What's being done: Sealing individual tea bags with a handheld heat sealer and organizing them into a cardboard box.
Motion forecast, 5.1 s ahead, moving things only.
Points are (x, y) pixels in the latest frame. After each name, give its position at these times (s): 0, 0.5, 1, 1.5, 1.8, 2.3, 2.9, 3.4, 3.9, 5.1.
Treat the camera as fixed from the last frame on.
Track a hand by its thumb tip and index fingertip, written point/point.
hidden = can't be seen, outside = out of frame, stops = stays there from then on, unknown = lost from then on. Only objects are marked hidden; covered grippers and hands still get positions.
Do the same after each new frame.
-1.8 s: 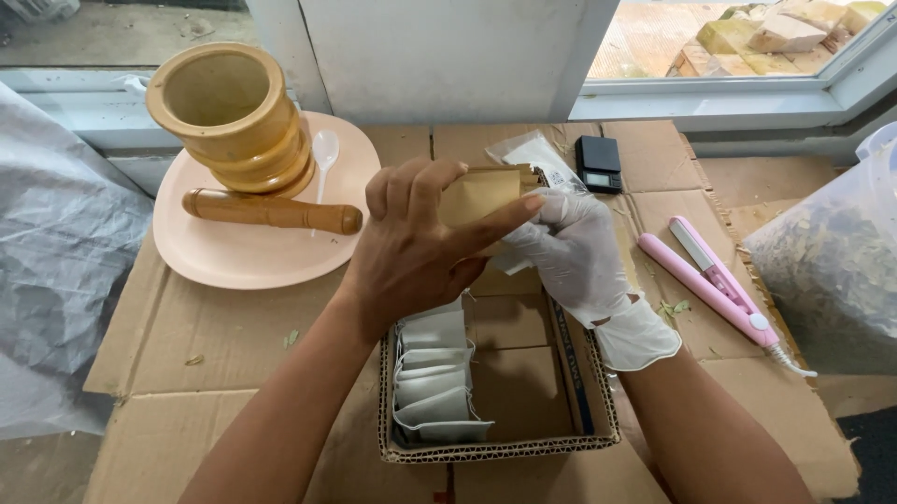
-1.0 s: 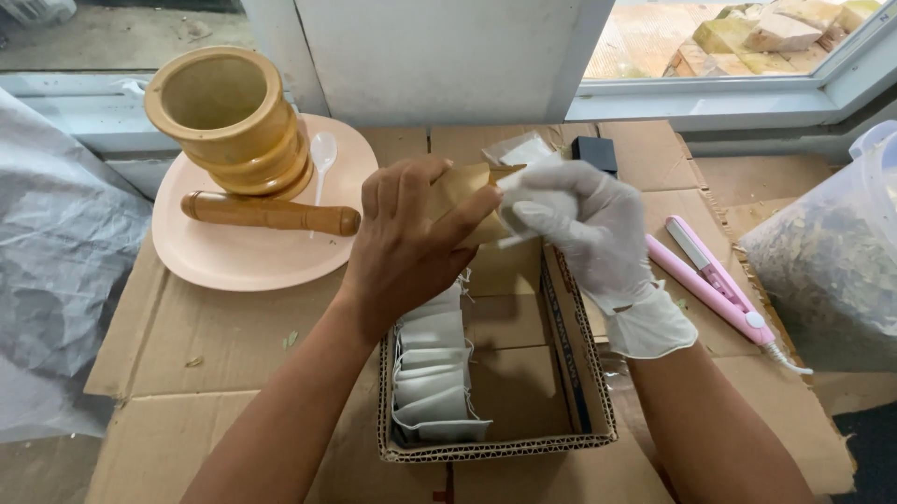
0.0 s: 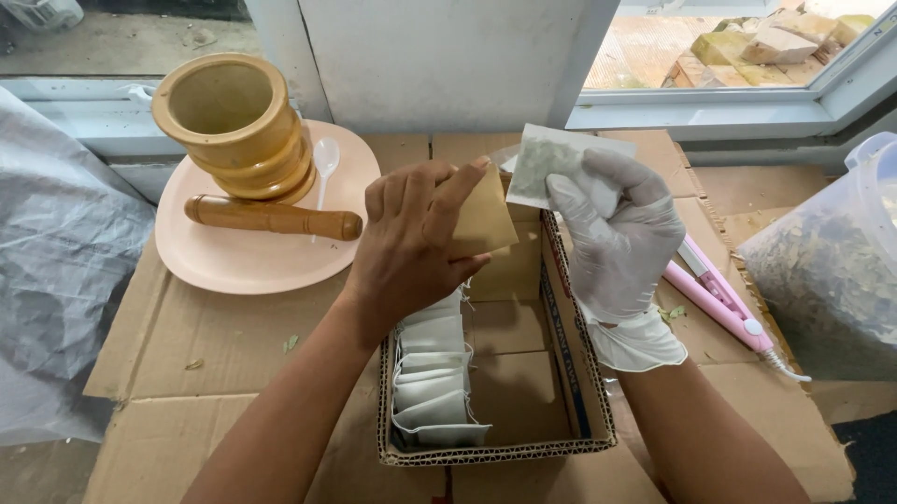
brown kraft paper pouch: (474, 218) (478, 222) (476, 221) (464, 208) (461, 215) (455, 213) (449, 209) (456, 213) (458, 214) (471, 226)
white filled tea bag: (563, 171) (558, 173) (537, 181) (506, 246) (508, 229) (548, 182) (522, 195) (516, 202) (531, 204) (519, 200)
left hand: (508, 253)/(475, 164) (511, 260)/(477, 169) (509, 258)/(479, 172) (494, 236)/(515, 210) (470, 236)/(495, 232) (452, 236)/(476, 219) (465, 228)/(473, 196) (506, 243)/(453, 162) (504, 243)/(458, 166) (508, 263)/(479, 176)
right hand: (556, 180)/(594, 157) (548, 181)/(582, 162) (527, 203)/(514, 190) (492, 236)/(494, 250) (489, 237)/(493, 249) (548, 193)/(557, 171) (520, 211)/(532, 187) (528, 224)/(545, 181) (529, 220)/(586, 115) (523, 210)/(553, 153)

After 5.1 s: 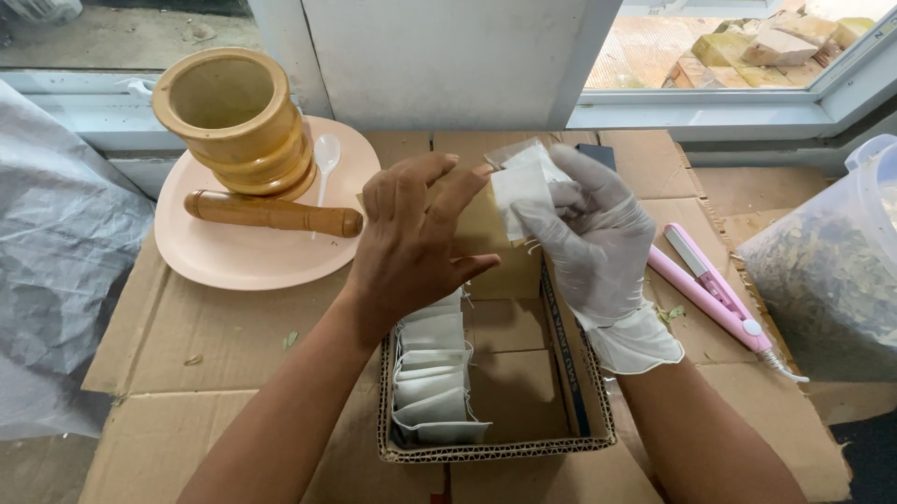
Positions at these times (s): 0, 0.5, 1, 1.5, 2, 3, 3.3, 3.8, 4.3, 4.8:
brown kraft paper pouch: (474, 224) (469, 215) (484, 217) (472, 210) (474, 208) (467, 202) (460, 197) (471, 206) (464, 203) (450, 195)
left hand: (510, 261)/(482, 174) (487, 233)/(471, 170) (515, 263)/(491, 175) (505, 247)/(463, 167) (512, 249)/(462, 164) (466, 236)/(446, 154) (449, 228)/(435, 146) (462, 241)/(458, 160) (496, 235)/(447, 151) (496, 229)/(422, 141)
right hand: (525, 209)/(557, 152) (510, 218)/(530, 169) (507, 225)/(539, 162) (503, 221)/(517, 161) (496, 229)/(545, 146) (523, 221)/(550, 140) (507, 237)/(504, 189) (519, 214)/(532, 160) (532, 232)/(561, 135) (507, 230)/(519, 227)

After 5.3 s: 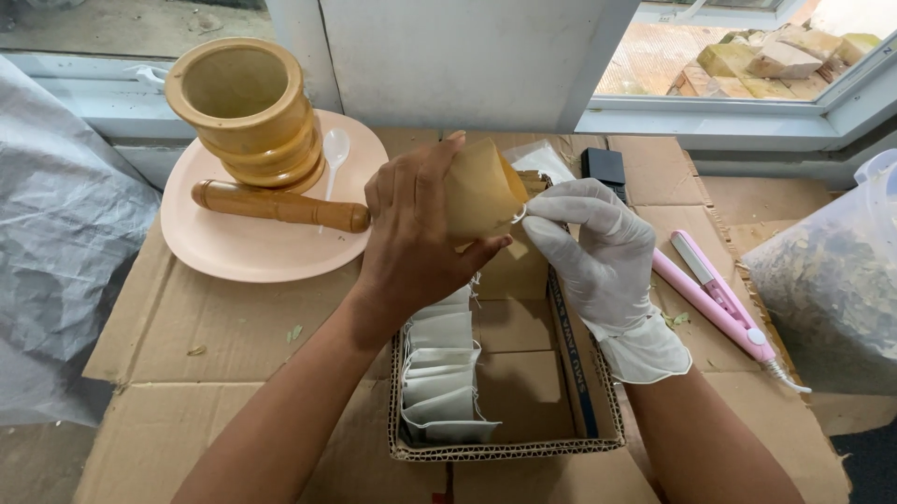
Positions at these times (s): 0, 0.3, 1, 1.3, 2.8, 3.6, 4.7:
brown kraft paper pouch: (474, 193) (480, 203) (474, 197) (477, 201) (499, 179) (502, 234) (502, 258)
left hand: (514, 234)/(455, 144) (505, 233)/(471, 158) (507, 237)/(457, 152) (496, 239)/(460, 153) (504, 219)/(456, 152) (488, 217)/(473, 161) (488, 243)/(488, 214)
right hand: (530, 221)/(531, 218) (510, 250)/(524, 214) (518, 240)/(532, 230) (508, 244)/(526, 211) (557, 198)/(571, 169) (537, 202)/(545, 176) (518, 231)/(520, 214)

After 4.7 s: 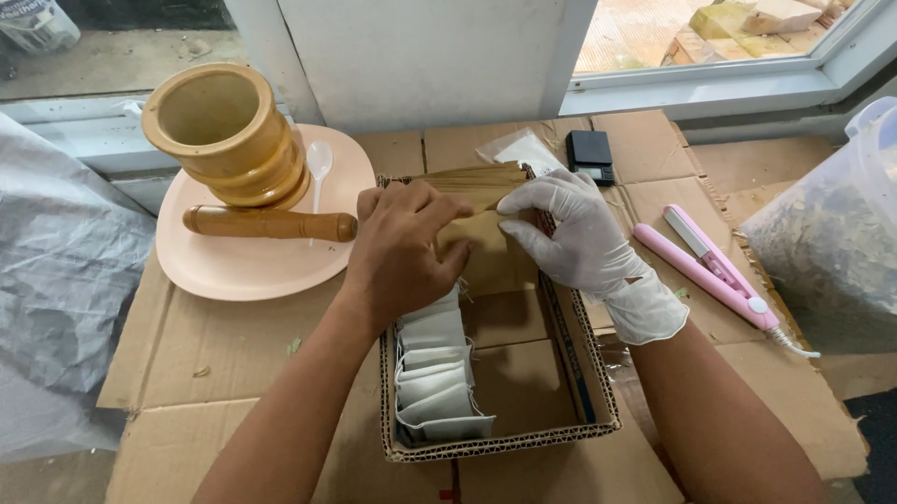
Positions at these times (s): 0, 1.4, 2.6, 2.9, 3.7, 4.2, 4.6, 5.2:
pink handheld heat sealer: (705, 270) (705, 270) (714, 243) (712, 229) (539, 198) (546, 204) (531, 204) (516, 204)
left hand: (471, 239)/(467, 211) (475, 229)/(471, 189) (673, 270)/(673, 248) (670, 265)/(670, 240) (443, 239)/(433, 210) (466, 235)/(441, 215) (446, 224)/(438, 217) (458, 240)/(443, 226)
right hand: (500, 224)/(500, 208) (496, 230)/(489, 188) (691, 291)/(729, 244) (692, 271)/(729, 232) (531, 235)/(524, 185) (536, 250)/(538, 184) (524, 243)/(520, 186) (512, 227)/(508, 191)

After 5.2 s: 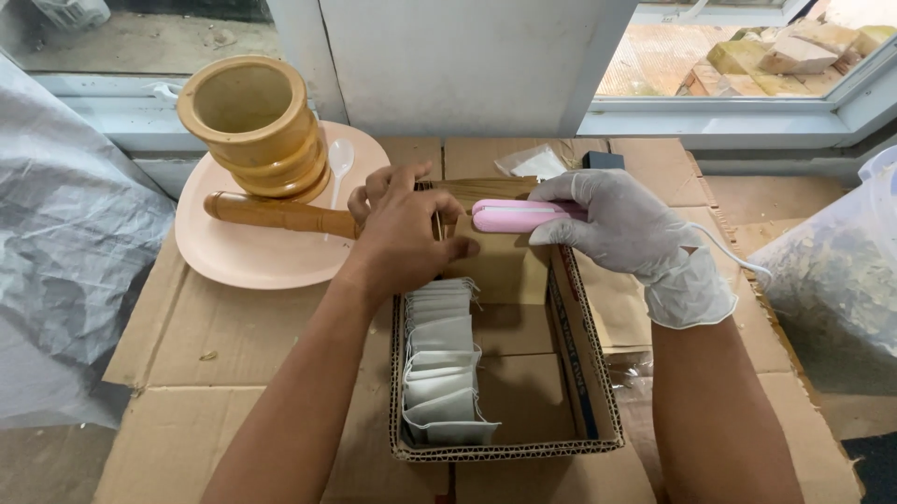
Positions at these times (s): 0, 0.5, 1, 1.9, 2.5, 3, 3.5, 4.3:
pink handheld heat sealer: (535, 217) (511, 230) (516, 228) (511, 229) (513, 221) (518, 230) (521, 228) (525, 228)
left hand: (474, 246)/(461, 232) (476, 244)/(463, 244) (483, 250)/(462, 255) (492, 267)/(481, 214) (495, 236)/(479, 211) (499, 268)/(486, 227) (495, 259)/(490, 214) (489, 259)/(487, 212)
right hand: (529, 239)/(527, 204) (508, 258)/(513, 205) (512, 253)/(515, 208) (502, 246)/(514, 214) (513, 238)/(533, 195) (516, 242)/(537, 226) (521, 231)/(543, 236) (521, 240)/(543, 218)

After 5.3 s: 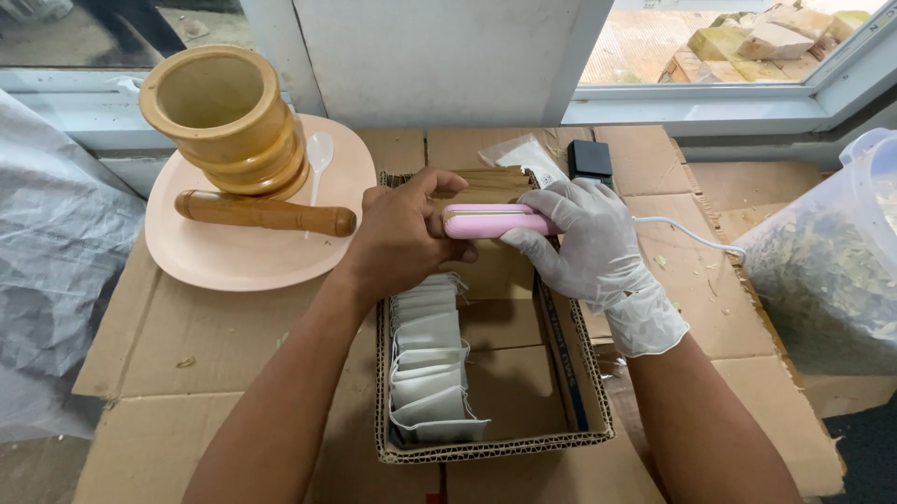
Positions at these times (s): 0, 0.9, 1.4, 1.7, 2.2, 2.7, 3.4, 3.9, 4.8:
left hand: (482, 256)/(468, 192) (489, 255)/(470, 216) (487, 244)/(469, 219) (484, 244)/(469, 224) (491, 251)/(470, 197) (509, 250)/(482, 230) (482, 245)/(476, 219) (489, 233)/(470, 218) (487, 229)/(459, 230)
right hand: (505, 236)/(520, 206) (506, 224)/(528, 224) (506, 226)/(528, 223) (503, 227)/(528, 225) (504, 230)/(531, 226) (503, 240)/(526, 231) (512, 229)/(536, 225) stops

